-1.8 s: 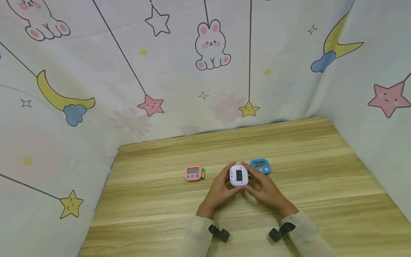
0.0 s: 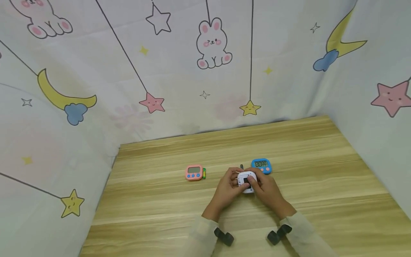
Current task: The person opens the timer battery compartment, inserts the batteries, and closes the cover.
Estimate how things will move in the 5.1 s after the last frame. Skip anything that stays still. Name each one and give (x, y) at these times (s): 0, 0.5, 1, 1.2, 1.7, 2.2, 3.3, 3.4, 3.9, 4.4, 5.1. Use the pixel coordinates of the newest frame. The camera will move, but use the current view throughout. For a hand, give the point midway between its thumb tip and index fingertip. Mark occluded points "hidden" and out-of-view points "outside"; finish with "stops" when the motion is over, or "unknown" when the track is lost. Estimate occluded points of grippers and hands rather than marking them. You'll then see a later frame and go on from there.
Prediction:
white digital timer: (247, 181) (247, 181) (246, 181) (246, 181) (245, 181) (243, 180) (225, 167) stops
white battery cover: hidden hidden (254, 181) (254, 181) (254, 180) (253, 179) (240, 188) (239, 189) (239, 186) stops
left hand: (242, 177) (242, 176) (242, 176) (242, 176) (241, 175) (239, 174) (219, 162) stops
right hand: (243, 173) (243, 172) (243, 172) (244, 172) (247, 170) (249, 172) (236, 181) (236, 182) (236, 180) (236, 180) (238, 172)

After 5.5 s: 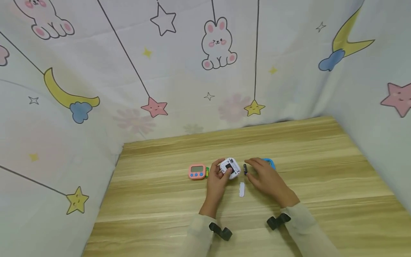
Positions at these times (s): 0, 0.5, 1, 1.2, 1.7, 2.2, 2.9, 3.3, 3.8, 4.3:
white digital timer: (230, 168) (232, 165) (232, 166) (233, 166) (233, 166) (233, 165) (233, 168) (232, 168) (236, 173) (236, 175)

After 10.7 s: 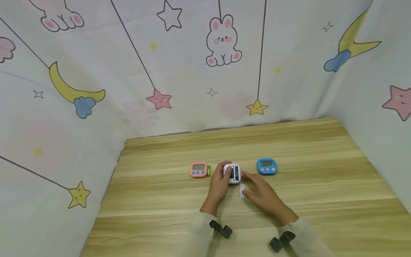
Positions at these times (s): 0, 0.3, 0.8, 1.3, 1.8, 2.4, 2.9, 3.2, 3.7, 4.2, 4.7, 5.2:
white battery cover: (242, 191) (242, 191) (243, 191) (242, 192) (245, 191) (246, 181) (249, 173) (249, 169) (245, 168) (242, 167) stops
right hand: (237, 181) (238, 186) (238, 188) (237, 190) (241, 190) (242, 180) (244, 172) (245, 169) (240, 168) (238, 167) stops

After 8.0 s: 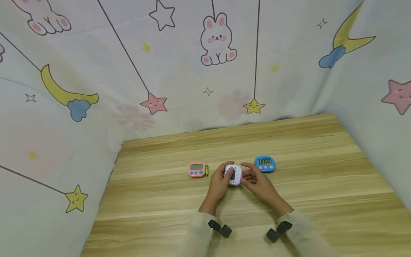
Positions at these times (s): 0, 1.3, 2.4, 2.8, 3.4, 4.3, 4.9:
white digital timer: (233, 175) (233, 173) (238, 167) (239, 168) (240, 169) (235, 172) (232, 167)
left hand: (230, 164) (228, 163) (233, 166) (234, 167) (234, 168) (228, 172) (215, 166)

